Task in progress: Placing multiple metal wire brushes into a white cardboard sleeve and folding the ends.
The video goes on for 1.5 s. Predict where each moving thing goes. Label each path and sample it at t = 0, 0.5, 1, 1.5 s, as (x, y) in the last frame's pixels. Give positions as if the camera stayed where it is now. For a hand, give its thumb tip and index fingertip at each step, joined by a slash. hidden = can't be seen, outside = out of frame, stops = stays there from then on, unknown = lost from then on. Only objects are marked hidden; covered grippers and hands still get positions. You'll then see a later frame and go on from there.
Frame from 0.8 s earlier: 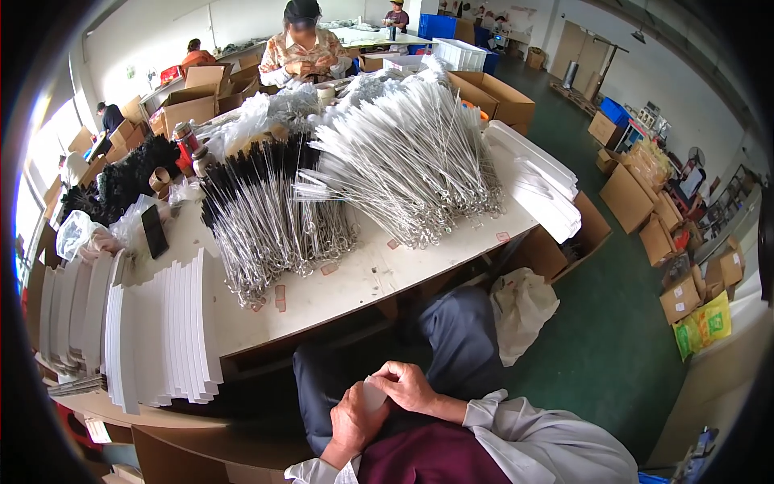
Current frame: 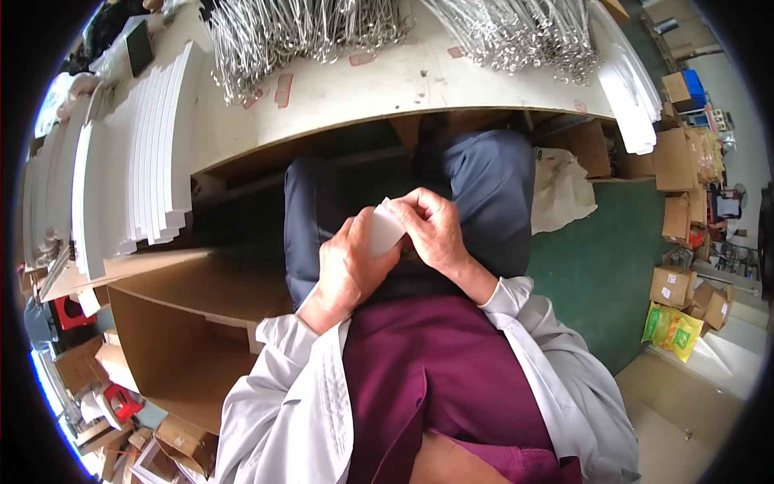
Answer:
white cardboard sleeve: (385, 229) (383, 233) (367, 229) (242, 212)
left hand: (400, 242)/(373, 215) (396, 246)/(372, 213) (380, 240)/(358, 215) (234, 257)/(220, 241)
right hand: (391, 205)/(393, 211) (389, 216)/(391, 215) (374, 234)/(368, 207) (380, 151)/(377, 140)

